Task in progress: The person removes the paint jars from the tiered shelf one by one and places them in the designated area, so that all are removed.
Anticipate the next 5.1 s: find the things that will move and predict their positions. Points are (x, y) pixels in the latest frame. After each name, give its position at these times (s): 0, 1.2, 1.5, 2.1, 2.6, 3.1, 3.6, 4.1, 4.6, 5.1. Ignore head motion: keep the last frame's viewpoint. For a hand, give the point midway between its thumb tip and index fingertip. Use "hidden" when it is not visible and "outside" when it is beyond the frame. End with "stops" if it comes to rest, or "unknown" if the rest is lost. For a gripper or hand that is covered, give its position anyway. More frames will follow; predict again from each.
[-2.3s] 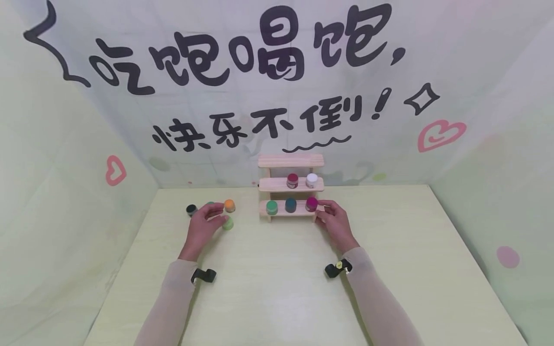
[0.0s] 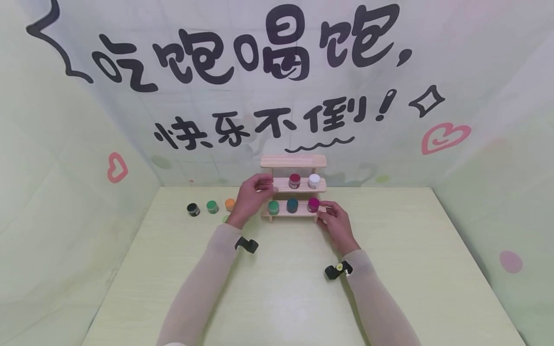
red-lidded paint jar: (295, 181) (294, 180) (293, 179) (289, 180) (279, 182) (267, 188) (256, 192) (247, 201) (232, 209) (217, 213)
left hand: (276, 183) (296, 181) (295, 181) (291, 181) (281, 183) (270, 189) (258, 193) (250, 201) (234, 210) (219, 213)

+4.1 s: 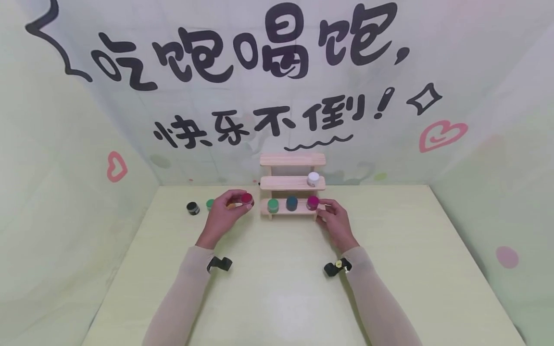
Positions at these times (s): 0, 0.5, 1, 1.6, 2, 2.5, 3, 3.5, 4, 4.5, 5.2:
red-lidded paint jar: (247, 199) (232, 208) (218, 211) (210, 216) stops
left hand: (249, 199) (234, 208) (219, 212) (210, 217) (208, 220) (208, 220) (208, 218) (209, 214) (218, 207) (231, 200) (257, 188)

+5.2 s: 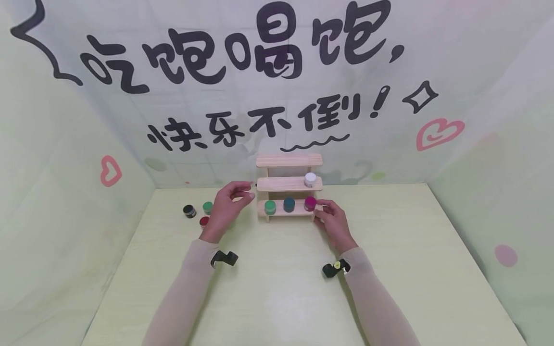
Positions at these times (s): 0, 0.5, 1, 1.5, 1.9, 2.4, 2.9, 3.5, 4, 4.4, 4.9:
white-lidded paint jar: (310, 179) (310, 179) (310, 179) (310, 179) (310, 179) (310, 178) (312, 180) (306, 180) (293, 183) (277, 186) (257, 189)
left hand: (253, 190) (270, 183) (285, 180) (297, 176) (305, 175) (311, 176) (314, 179) (310, 181) (296, 184) (280, 186) (260, 189)

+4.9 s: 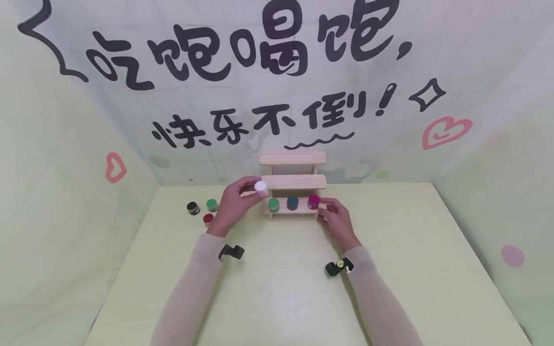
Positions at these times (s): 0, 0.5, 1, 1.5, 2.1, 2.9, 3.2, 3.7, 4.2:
white-lidded paint jar: (261, 187) (240, 192) (220, 199) (198, 210) (188, 219) stops
left hand: (264, 187) (243, 192) (222, 199) (199, 209) (188, 218) (188, 222) (186, 220) (185, 210) (197, 207)

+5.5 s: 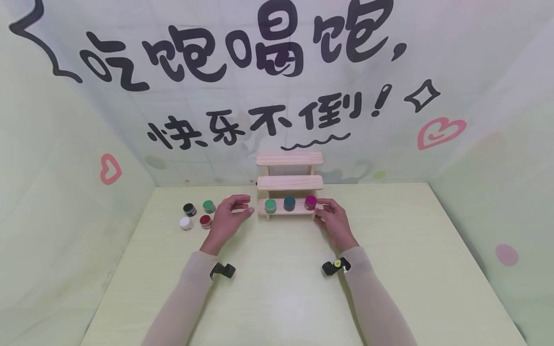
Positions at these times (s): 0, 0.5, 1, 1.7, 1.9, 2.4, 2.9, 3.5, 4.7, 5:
green-lidded paint jar: (271, 205) (271, 205) (270, 205) (269, 206) (265, 207) (257, 212) (244, 221) (233, 234) (220, 240) (221, 240)
left hand: (252, 204) (266, 204) (272, 204) (271, 204) (269, 205) (259, 212) (247, 220) (236, 233) (222, 239) (223, 240)

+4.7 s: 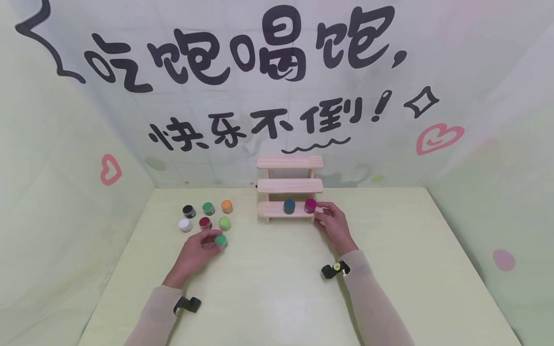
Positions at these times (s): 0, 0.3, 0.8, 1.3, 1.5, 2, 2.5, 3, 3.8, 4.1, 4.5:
left hand: (222, 241) (222, 242) (221, 236) (221, 227) (224, 223) (239, 216) (252, 211) (268, 204) (286, 203) (292, 204) (294, 208)

